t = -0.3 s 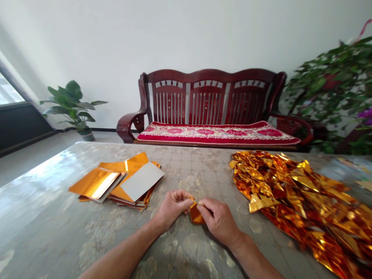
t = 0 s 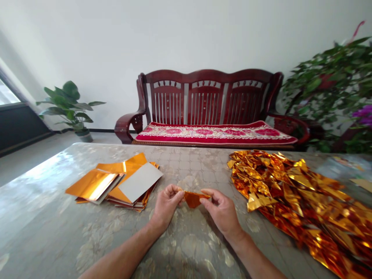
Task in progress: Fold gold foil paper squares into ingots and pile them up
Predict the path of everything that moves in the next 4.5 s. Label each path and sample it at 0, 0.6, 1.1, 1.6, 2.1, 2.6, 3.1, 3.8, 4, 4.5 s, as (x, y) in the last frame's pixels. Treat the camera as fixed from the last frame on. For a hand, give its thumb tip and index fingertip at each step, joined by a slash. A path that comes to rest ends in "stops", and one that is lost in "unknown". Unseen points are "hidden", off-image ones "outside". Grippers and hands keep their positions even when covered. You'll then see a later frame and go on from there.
folded gold foil ingot: (194, 199) (194, 196) (194, 200) (192, 205) (190, 210) (191, 213) (191, 215) (190, 217) (191, 214) (192, 210)
left hand: (187, 190)/(182, 194) (188, 195)/(186, 193) (186, 199)/(186, 200) (191, 201)/(196, 199) (193, 201)/(195, 206) (194, 205)/(196, 205) (193, 207)/(196, 205) (195, 204)/(195, 210) (193, 205)/(195, 208) (193, 202)/(193, 208)
right hand: (202, 198)/(201, 191) (205, 194)/(202, 186) (202, 197)/(199, 195) (200, 200)/(196, 193) (199, 198)/(195, 194) (201, 198)/(197, 197) (202, 199)/(200, 204) (201, 202)/(200, 209) stops

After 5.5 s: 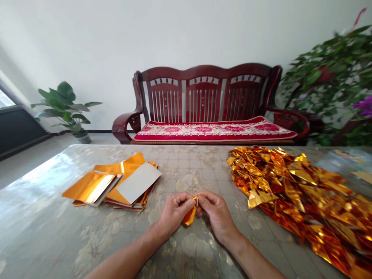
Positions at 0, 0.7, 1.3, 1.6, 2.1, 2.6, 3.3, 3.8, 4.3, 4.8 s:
folded gold foil ingot: (191, 212) (192, 204) (199, 197) (198, 198) (193, 198) (194, 200) stops
left hand: (197, 199)/(196, 210) (190, 192)/(193, 194) (185, 189)/(190, 188) (189, 198)/(190, 193) (180, 193)/(182, 194) (184, 198)/(188, 199) (186, 202)/(189, 203) (181, 198)/(185, 202) (185, 203)/(190, 206) (186, 204)/(194, 203)
right hand: (197, 196)/(193, 200) (201, 192)/(200, 196) (209, 187)/(209, 190) (208, 187)/(209, 191) (203, 196)/(203, 190) (207, 198)/(203, 199) (208, 201)/(204, 203) (205, 204)/(200, 205) (204, 204)/(196, 207) (202, 204)/(195, 207)

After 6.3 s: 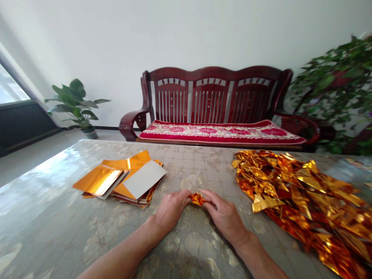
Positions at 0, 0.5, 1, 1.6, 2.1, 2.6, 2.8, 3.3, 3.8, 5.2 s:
folded gold foil ingot: (197, 199) (198, 199) (199, 202) (200, 204) (200, 207) (199, 206) (199, 208) (198, 203) (197, 198) (200, 198)
left hand: (190, 199)/(191, 201) (192, 200)/(191, 204) (192, 204)/(193, 207) (196, 209)/(195, 213) (197, 209)/(195, 216) (193, 208)/(193, 213) (193, 208)/(193, 215) (197, 208)/(194, 215) (191, 198)/(188, 205) (192, 198)/(199, 198)
right hand: (206, 201)/(200, 190) (207, 201)/(201, 200) (205, 202)/(199, 204) (204, 205)/(202, 215) (205, 208)/(203, 218) (207, 206)/(199, 208) (207, 208)/(201, 213) (205, 208)/(200, 214) (208, 200)/(200, 193) (211, 198)/(206, 201)

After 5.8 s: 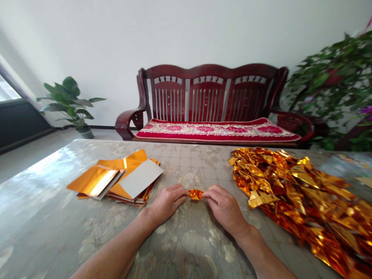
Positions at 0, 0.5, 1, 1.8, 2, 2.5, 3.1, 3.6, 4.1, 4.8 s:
folded gold foil ingot: (195, 195) (194, 195) (195, 195) (193, 196) (194, 195) (212, 175) (267, 169) hidden hidden hidden
left hand: (187, 196)/(191, 198) (185, 195)/(188, 200) (185, 195)/(188, 198) (185, 195)/(188, 198) (184, 193)/(186, 199) (181, 190)/(183, 180) (183, 192)/(187, 187) (185, 193)/(186, 199) (186, 194)/(188, 198) (156, 177)/(151, 171)
right hand: (208, 195)/(202, 197) (205, 199)/(201, 200) (207, 197)/(203, 200) (205, 200)/(200, 199) (205, 199)/(199, 200) (224, 184)/(217, 179) (265, 170)/(266, 161) (284, 173)/(283, 164) (264, 178)/(258, 170) (205, 196)/(199, 197)

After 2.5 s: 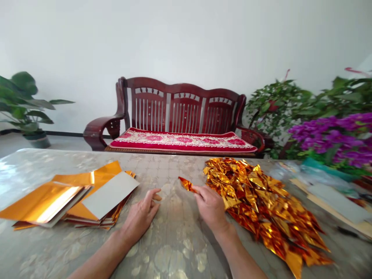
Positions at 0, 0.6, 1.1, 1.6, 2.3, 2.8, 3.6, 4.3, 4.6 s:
folded gold foil ingot: (187, 184) (232, 176) hidden hidden hidden hidden hidden hidden hidden
white-backed gold foil sheet: (111, 195) (111, 195) (111, 195) (111, 195) (114, 190) (160, 201) (164, 200) stops
left hand: (157, 203)/(160, 191) (159, 205)/(164, 199) (161, 206)/(162, 212) (162, 207)/(164, 210) (130, 191)/(124, 185) (154, 203)/(159, 202) (159, 207)/(162, 207) (159, 206)/(160, 210) (157, 203)/(160, 209)
right hand: (198, 192)/(192, 188) (231, 177)/(231, 169) (244, 179)/(243, 172) (229, 185)/(225, 178) (181, 207)/(175, 208) (181, 204)/(181, 189) (175, 206)/(174, 211) (173, 212)/(171, 216) (173, 212)/(170, 217)

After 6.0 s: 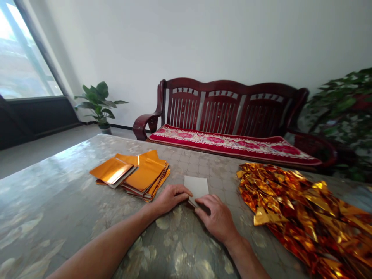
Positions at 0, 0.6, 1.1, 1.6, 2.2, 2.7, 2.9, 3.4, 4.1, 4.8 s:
white-backed gold foil sheet: (196, 189) (195, 189) (193, 188) (178, 165) (140, 164) (138, 167) stops
white-backed gold foil sheet: hidden (191, 207) (191, 207) (191, 207) (191, 207) (200, 188) (198, 186) (198, 186) (198, 185) (199, 182)
left hand: (188, 195)/(192, 196) (190, 195)/(192, 200) (189, 194)/(193, 197) (170, 170)/(174, 169) (150, 170)/(149, 170) (192, 200)/(196, 201) (194, 195)/(195, 198) (193, 194)/(194, 198) (193, 194)/(192, 197) (192, 189)/(191, 193)
right hand: (197, 207)/(194, 202) (196, 208)/(195, 201) (201, 204)/(199, 200) (200, 209)/(196, 202) (208, 203)/(203, 205) (206, 201)/(201, 197) (201, 205)/(199, 196) (206, 201)/(202, 200) (207, 202)/(201, 202) (208, 195)/(206, 198)

